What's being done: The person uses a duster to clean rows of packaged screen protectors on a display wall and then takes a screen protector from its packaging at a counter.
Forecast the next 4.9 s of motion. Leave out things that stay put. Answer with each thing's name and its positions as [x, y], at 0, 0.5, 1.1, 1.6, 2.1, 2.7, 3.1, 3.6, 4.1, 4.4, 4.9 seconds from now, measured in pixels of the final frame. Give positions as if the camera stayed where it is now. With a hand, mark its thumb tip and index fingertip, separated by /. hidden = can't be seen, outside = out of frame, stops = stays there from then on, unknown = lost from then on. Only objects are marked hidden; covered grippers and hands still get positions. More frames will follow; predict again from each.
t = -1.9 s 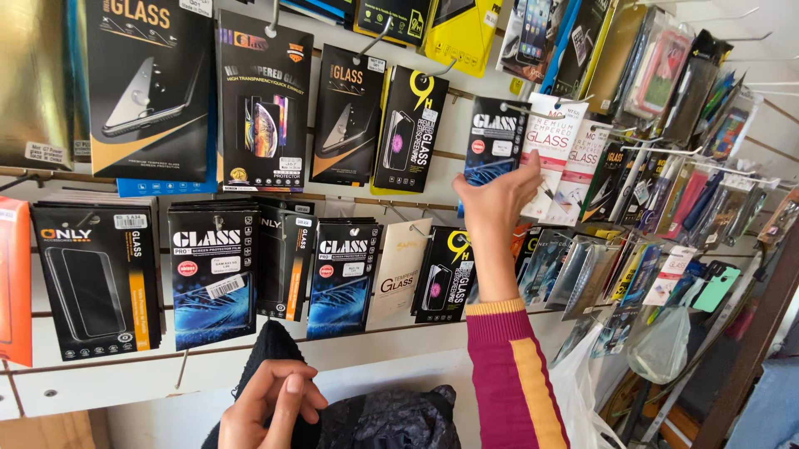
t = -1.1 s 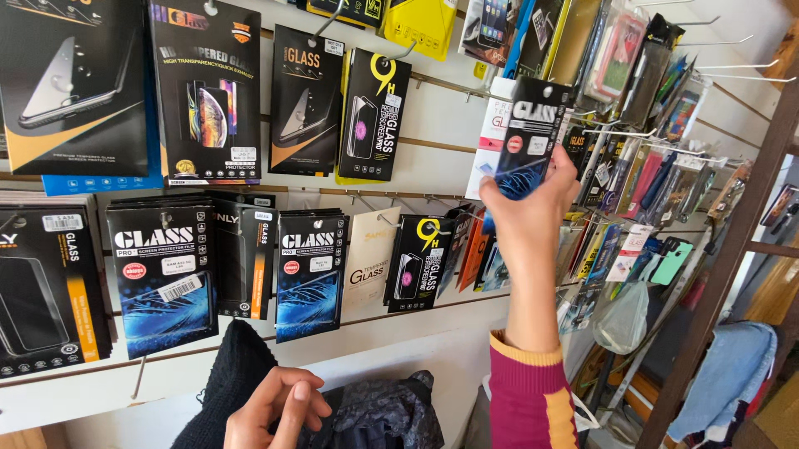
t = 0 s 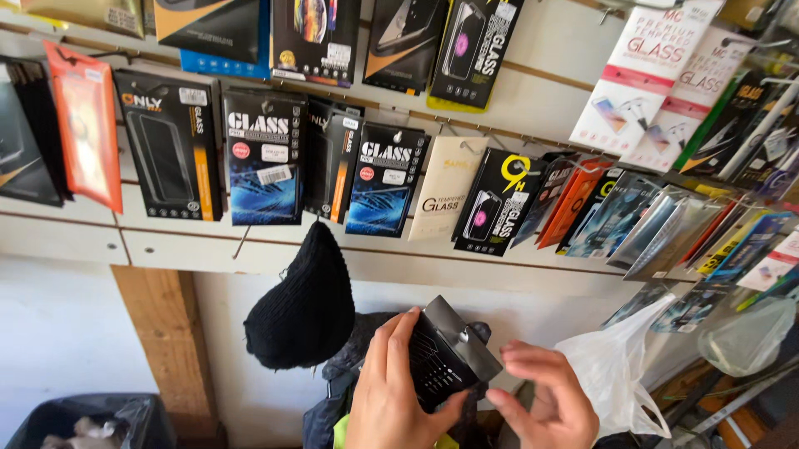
black and blue GLASS screen protector package: [439, 362] [419, 405] [425, 427] [419, 423] [414, 420] [387, 399] [367, 385] outside outside outside hidden
clear glass screen protector: hidden hidden hidden hidden hidden [500, 400] [502, 415] [395, 413] outside outside hidden
left hand: [460, 390]/[413, 310] [434, 429]/[395, 357] [440, 447]/[403, 392] [440, 435]/[395, 398] [425, 430]/[394, 400] [399, 409]/[366, 386] [382, 400]/[336, 366] outside outside unknown
right hand: [493, 389]/[509, 365] [461, 420]/[472, 416] [525, 434]/[531, 426] [461, 421]/[470, 411] [447, 420]/[452, 417] [571, 400]/[576, 379] [565, 393]/[568, 374] [439, 365]/[455, 343] outside outside unknown

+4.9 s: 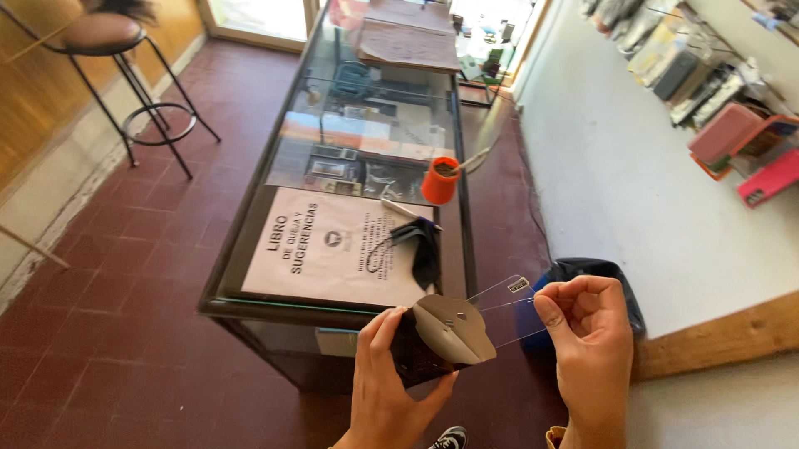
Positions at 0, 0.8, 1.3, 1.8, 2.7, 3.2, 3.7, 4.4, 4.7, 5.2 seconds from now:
black and blue GLASS screen protector package: [427, 342] [339, 314] [298, 271] [290, 223] [292, 226] [283, 229] [284, 231] [283, 228] [285, 227] [275, 226]
clear glass screen protector: [502, 314] [368, 241] [358, 235] hidden hidden hidden hidden hidden hidden hidden
left hand: [451, 370]/[398, 311] [365, 324]/[295, 298] [320, 292]/[260, 251] [308, 250]/[267, 204] [313, 246]/[271, 208] [309, 249]/[264, 214] [308, 252]/[259, 217] [310, 250]/[264, 215] [311, 247]/[266, 211] [301, 243]/[281, 220]
right hand: [540, 299]/[562, 293] [377, 220]/[389, 207] [370, 215]/[376, 202] [338, 215]/[339, 208] [316, 235]/[314, 230] [303, 233]/[307, 223] [306, 237]/[306, 226] [304, 230]/[308, 221] [302, 230]/[306, 224] [309, 236]/[315, 232]

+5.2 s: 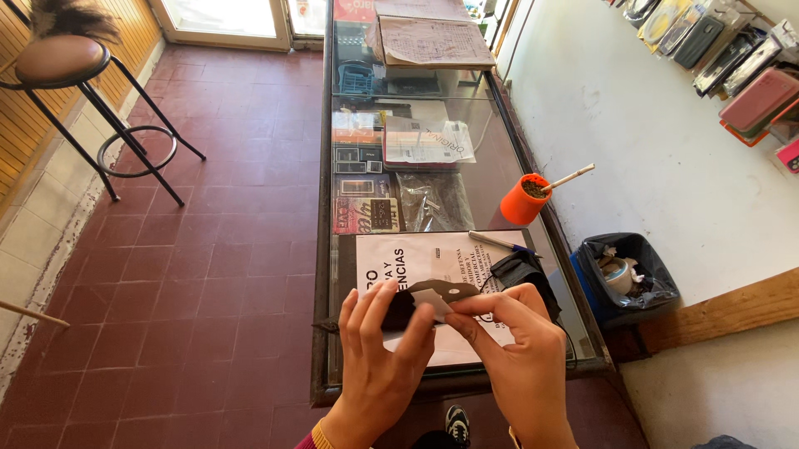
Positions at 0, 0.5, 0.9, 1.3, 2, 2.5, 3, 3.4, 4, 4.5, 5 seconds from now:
left hand: [428, 319]/[426, 309] [430, 326]/[434, 320] [429, 326]/[433, 321] [428, 325]/[431, 321] [429, 325]/[434, 320] [426, 329]/[417, 323] [427, 330]/[417, 325] [428, 329]/[417, 326] [427, 323]/[417, 318] [427, 323]/[413, 317] [426, 325]/[404, 317]
right hand: [450, 316]/[454, 310] [460, 320]/[455, 308] [456, 320]/[455, 305] [452, 317]/[454, 310] [449, 325]/[457, 320] [445, 325]/[450, 319] [439, 324]/[443, 320] [439, 320]/[446, 326] [437, 322]/[443, 323] [436, 322]/[442, 332] [433, 332]/[449, 317]

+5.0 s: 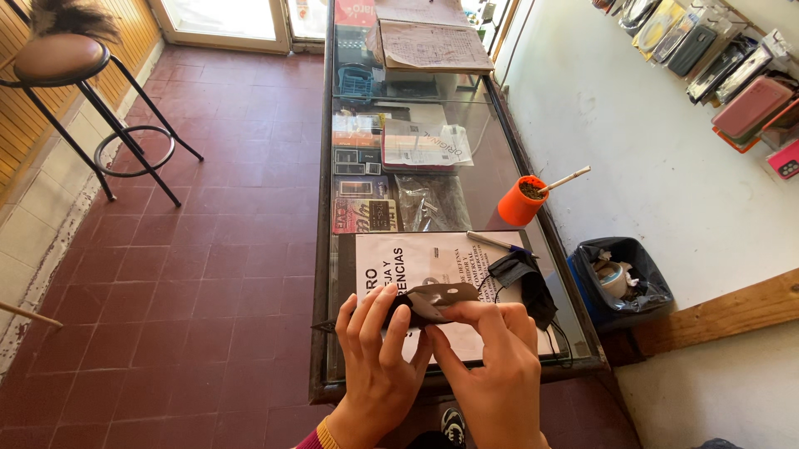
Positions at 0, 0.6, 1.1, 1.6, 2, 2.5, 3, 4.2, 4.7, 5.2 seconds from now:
black and blue GLASS screen protector package: [406, 309] [419, 326] [417, 335] [392, 320] [388, 322] [388, 322] [384, 338] [410, 356] stops
clear glass screen protector: hidden hidden hidden [451, 307] [462, 317] [489, 333] [573, 306] [510, 308] [462, 329] hidden
left hand: [426, 322]/[405, 313] [429, 357]/[408, 273] [438, 381]/[436, 343] [410, 373]/[422, 318] [403, 379]/[420, 319] [399, 381]/[421, 318] [392, 375]/[431, 333] [405, 418]/[445, 366] [410, 420]/[453, 367] [410, 417]/[447, 378]
right hand: [433, 328]/[449, 314] [460, 338]/[473, 341] [438, 364]/[442, 345] [461, 340]/[468, 318] [445, 391]/[454, 362] [519, 374]/[520, 376] [636, 338]/[634, 329] [588, 265]/[607, 253] [498, 304]/[513, 286] [448, 373]/[435, 345]

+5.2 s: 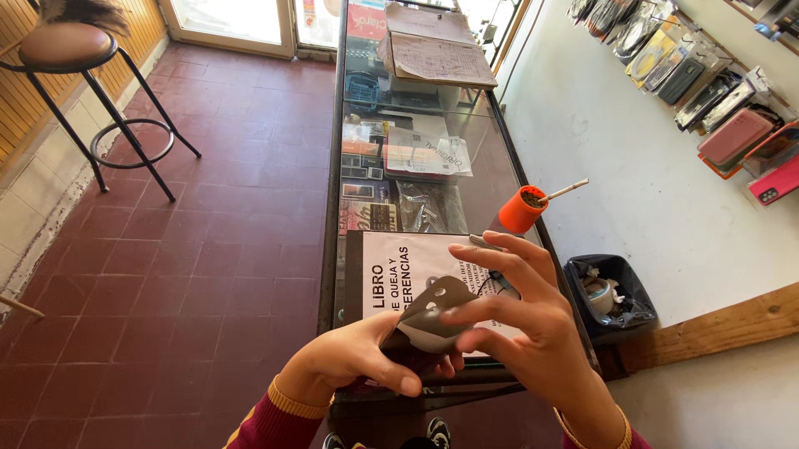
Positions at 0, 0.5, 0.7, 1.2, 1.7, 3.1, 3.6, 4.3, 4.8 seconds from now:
black and blue GLASS screen protector package: [424, 337] [419, 347] [416, 355] [412, 355] [414, 358] [420, 362] stops
left hand: [421, 389]/[453, 359] [387, 315]/[471, 331] [382, 288]/[470, 324] [386, 284]/[464, 329] [390, 285]/[465, 346] [407, 295]/[472, 360] [407, 303]/[467, 338] [417, 307]/[469, 341] [417, 309]/[472, 352]
right hand: [462, 344]/[448, 322] [481, 289]/[461, 266] [469, 306]/[460, 307] [450, 322]/[451, 313] [447, 318]/[451, 304] [453, 310]/[459, 300] [456, 316]/[462, 296] [462, 307]/[466, 294] [455, 311]/[465, 293]

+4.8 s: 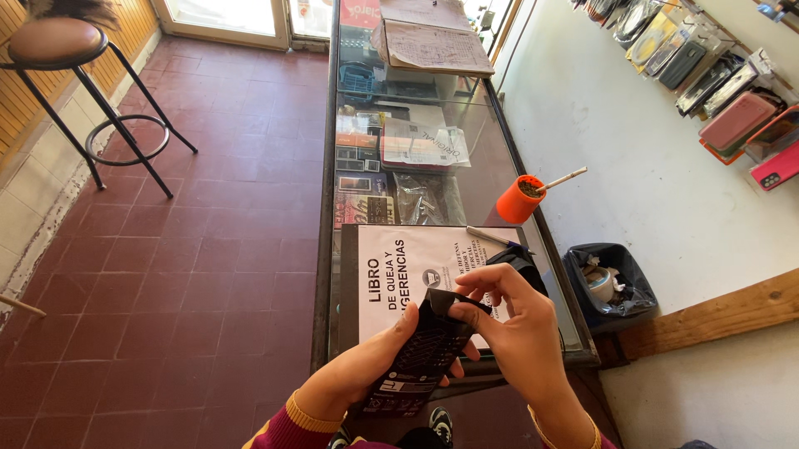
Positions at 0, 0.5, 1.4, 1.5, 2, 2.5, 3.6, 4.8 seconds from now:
black and blue GLASS screen protector package: [422, 355] [424, 355] [422, 360] [422, 361] [498, 315] [693, 380] outside hidden
left hand: [414, 304]/[470, 346] [418, 305]/[470, 346] [414, 303]/[473, 353] [415, 306]/[473, 361] [520, 350]/[502, 279] [712, 418]/[705, 332] outside outside
right hand: [452, 305]/[462, 287] [453, 305]/[453, 286] [450, 315]/[455, 278] [450, 320]/[449, 283] [546, 315]/[559, 290] [739, 409]/[747, 396] outside unknown

